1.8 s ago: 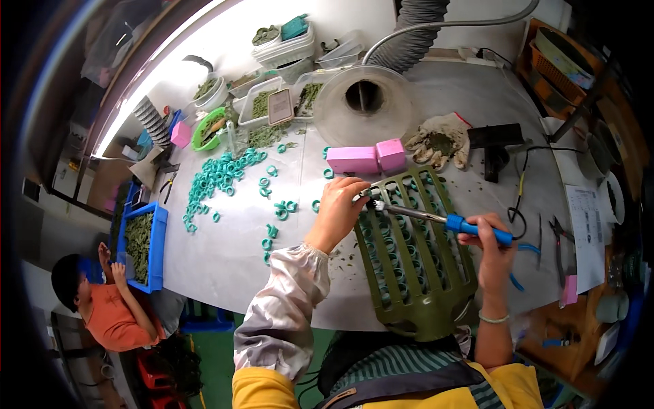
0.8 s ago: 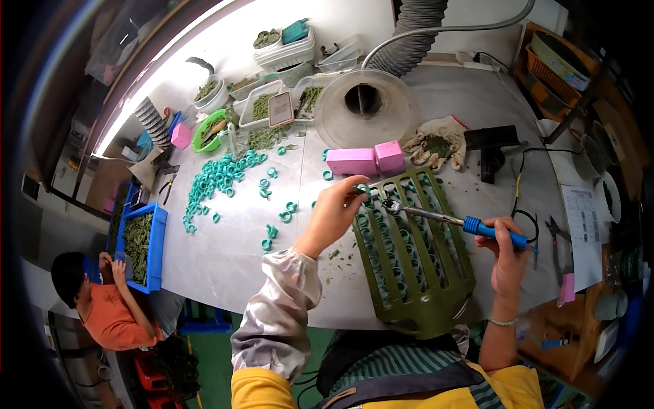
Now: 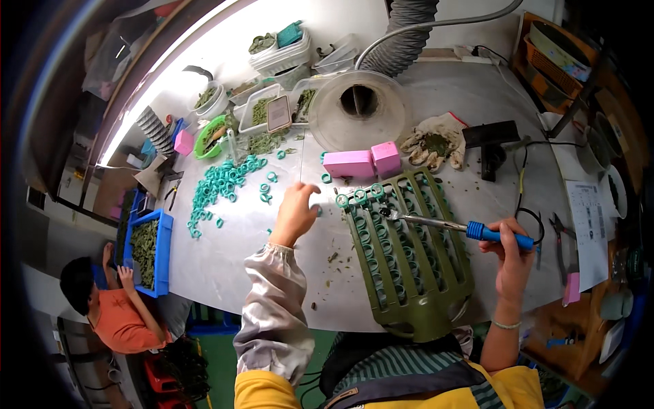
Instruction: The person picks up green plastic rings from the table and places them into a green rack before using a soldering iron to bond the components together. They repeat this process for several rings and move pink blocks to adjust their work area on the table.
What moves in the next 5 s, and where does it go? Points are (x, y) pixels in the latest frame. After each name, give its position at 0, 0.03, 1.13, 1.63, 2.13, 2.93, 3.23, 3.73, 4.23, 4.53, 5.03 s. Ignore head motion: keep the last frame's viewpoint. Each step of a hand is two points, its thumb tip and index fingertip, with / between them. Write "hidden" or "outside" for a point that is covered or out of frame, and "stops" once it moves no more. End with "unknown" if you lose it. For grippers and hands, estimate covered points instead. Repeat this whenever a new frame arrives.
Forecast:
blue-handled soldering iron: (465, 228) (464, 229) (466, 211) (479, 226) (491, 223) (488, 215) (495, 224) (500, 226) (501, 210) (496, 207) (502, 228)
teal plastic ring: (317, 210) (317, 210) (393, 188) stops
teal plastic ring: hidden hidden hidden hidden (335, 187) (405, 181) (410, 177) stops
teal plastic ring: hidden hidden hidden hidden hidden hidden hidden (302, 196) (424, 173) (422, 174) (427, 171)
left hand: (321, 203)/(322, 188) (314, 210)/(316, 195) (392, 191)/(397, 175) (296, 205)/(291, 196) (341, 196)/(340, 183) (406, 185)/(411, 171) (311, 192)/(312, 180) (304, 200)/(299, 195) (425, 177)/(429, 161) (422, 178)/(427, 164) (273, 215)/(273, 210)
right hand: (505, 225)/(493, 229) (505, 225)/(493, 230) (502, 212)/(491, 214) (521, 223)/(508, 227) (530, 225)/(518, 229) (522, 217)/(512, 218) (535, 223)/(523, 228) (541, 226)/(529, 230) (536, 215)/(525, 215) (527, 214)/(519, 213) (543, 227)/(531, 229)

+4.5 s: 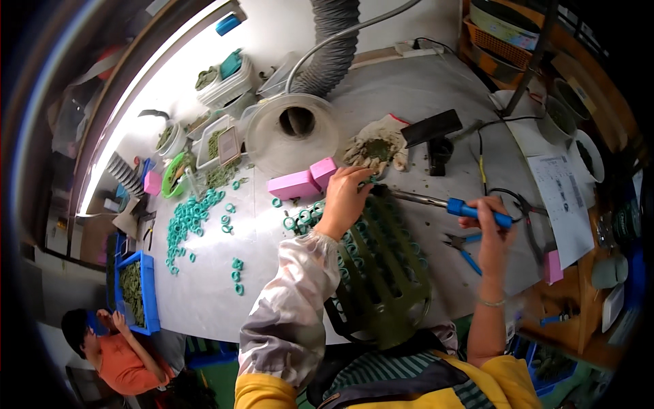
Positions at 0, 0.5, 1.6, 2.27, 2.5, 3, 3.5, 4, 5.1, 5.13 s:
blue-handled soldering iron: (446, 203) (456, 224) (363, 238) (381, 250) (384, 252) (375, 252) (395, 253) (452, 248) (507, 240) (509, 240)
pile of teal plastic rings: (189, 218) (189, 218) (189, 218) (189, 218) (189, 218) (189, 218) (189, 218) (189, 218) (202, 223) (201, 224)
teal plastic ring: hidden hidden (235, 266) (246, 260) (250, 266) (301, 254) stops
left hand: (370, 186)/(372, 171) (238, 242)/(238, 238) (300, 242)/(300, 230) (256, 262)/(250, 257) (259, 266)/(258, 261) (305, 258)/(307, 245) (251, 246)/(245, 236) (171, 252)/(162, 254) (187, 195)/(191, 194) (189, 197)/(193, 196)
right hand: (482, 205)/(474, 205) (502, 216)/(489, 220) (399, 227)/(390, 229) (422, 235)/(413, 240) (426, 237)/(416, 242) (413, 240)/(405, 243) (437, 234)/(428, 241) (496, 243)/(494, 239) (537, 248)/(546, 215) (538, 248)/(548, 215)

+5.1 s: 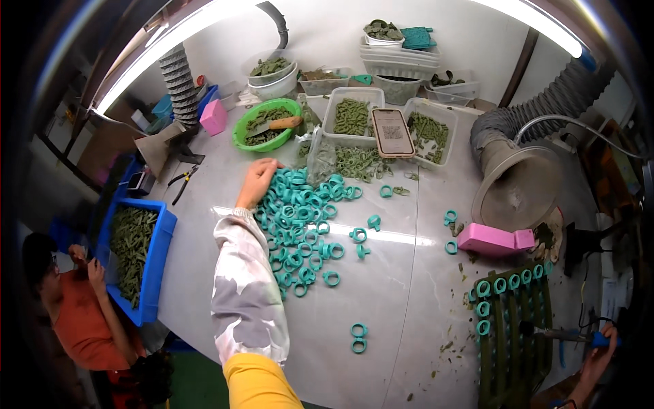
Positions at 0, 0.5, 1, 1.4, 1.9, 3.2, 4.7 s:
blue-handled soldering iron: (582, 338) (575, 332) (574, 329) (576, 333) (574, 336) (569, 338) (555, 350)
pile of teal plastic rings: (296, 217) (344, 287) stops
left hand: (274, 164)/(278, 166) (294, 195)/(294, 181) (335, 216)/(333, 217) (354, 184)/(342, 176) (373, 214)/(370, 204) (446, 292)/(449, 278) (474, 345)/(484, 332)
right hand: (597, 347)/(611, 328) (600, 329)/(599, 329) (606, 325)/(600, 330) (607, 328)/(599, 333) (605, 330)/(598, 334) (596, 330)/(589, 334) (581, 340)/(574, 342)

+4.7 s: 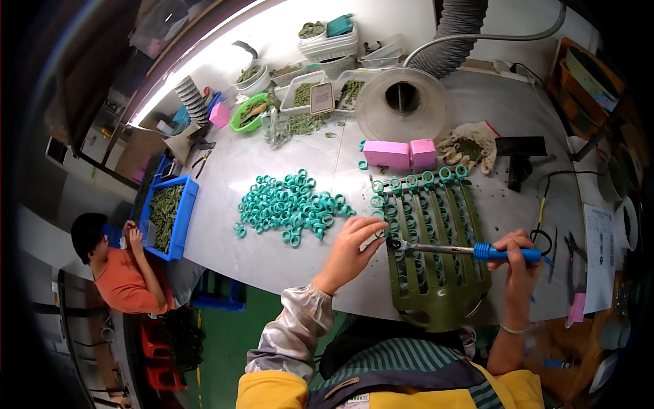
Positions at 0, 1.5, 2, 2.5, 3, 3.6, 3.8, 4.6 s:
blue-handled soldering iron: (471, 251) (481, 266) (479, 268) (480, 268) (483, 270) (467, 269) (477, 272) (487, 279)
teal plastic ring: (382, 232) (384, 248) stops
teal plastic ring: hidden hidden hidden (331, 240) (334, 255) (389, 266) stops
teal plastic ring: hidden hidden hidden hidden (314, 244) (314, 244) (314, 244) (360, 272)
left hand: (379, 240)/(383, 225) (356, 238)/(357, 227) (315, 242)/(308, 247) (333, 242)/(331, 228) (336, 260)/(335, 248) (387, 274)/(394, 259) (385, 274)/(393, 260) (358, 278)/(359, 260)
right hand: (510, 243)/(502, 245) (522, 253)/(513, 257) (521, 256)/(510, 260) (524, 255)/(513, 261) (525, 257)/(515, 263) (506, 258)/(497, 264) (517, 260)/(508, 267) (529, 266)/(519, 272)

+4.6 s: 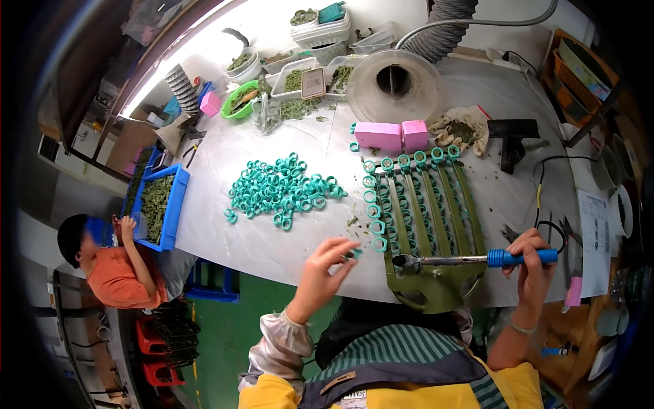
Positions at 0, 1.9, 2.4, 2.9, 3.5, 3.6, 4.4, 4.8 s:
blue-handled soldering iron: (484, 259) (486, 211) (465, 196) (479, 209) (483, 212) (483, 212) (482, 211) (465, 207)
teal plastic ring: (354, 253) (382, 263) stops
teal plastic ring: hidden (362, 193) (385, 181) stops
teal plastic ring: hidden hidden hidden hidden hidden hidden (364, 195) (390, 195)
left hand: (351, 260)/(353, 241) (356, 205)/(358, 189) (385, 188)/(391, 175) (323, 193)/(321, 184) (327, 217)/(331, 214) (322, 201)/(323, 199) (367, 204)/(372, 190) (387, 202)/(395, 188)
right hand: (527, 245)/(517, 252) (524, 207)/(514, 213) (500, 194)/(490, 198) (520, 201)/(509, 208) (524, 206)/(513, 211) (524, 205)/(514, 212) (523, 206)/(511, 211) (501, 203)/(492, 206)

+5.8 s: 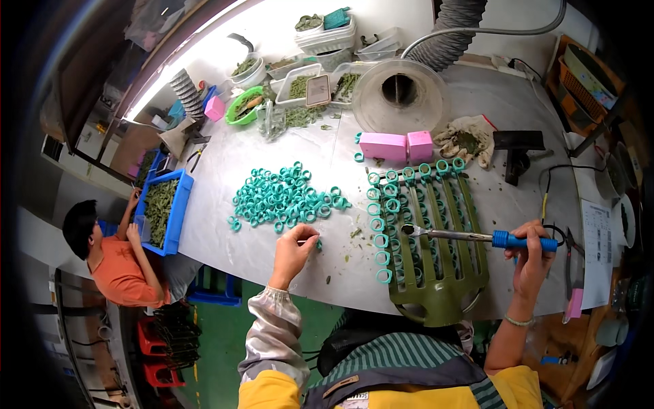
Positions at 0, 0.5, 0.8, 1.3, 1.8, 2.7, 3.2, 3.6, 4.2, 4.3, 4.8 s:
blue-handled soldering iron: (489, 238) (491, 240) (491, 240) (493, 240) (478, 235) (492, 249) (495, 249) (493, 251) (476, 249) (485, 252) (497, 259)
teal plastic ring: hidden hidden hidden (327, 212) (398, 224) stops
teal plastic ring: hidden hidden hidden hidden hidden hidden (330, 225) (364, 233) (391, 239) stops
left hand: (315, 237)/(313, 235) (317, 217)/(313, 205) (321, 212)/(315, 201) (328, 222)/(328, 211) (395, 231)/(402, 215) (339, 201)/(329, 200) (340, 229)/(334, 224) (370, 246)/(378, 229) (396, 247)/(405, 232) (394, 248)/(403, 232) (321, 233)/(313, 224)
right hand: (532, 229)/(520, 238) (533, 230)/(522, 240) (534, 230)/(523, 240) (535, 231)/(524, 240) (517, 229)/(507, 233) (535, 237)/(523, 244) (539, 238)/(526, 247) (535, 241)/(523, 247) (516, 241)/(506, 245) (523, 243)/(513, 249) (539, 246)/(527, 254)

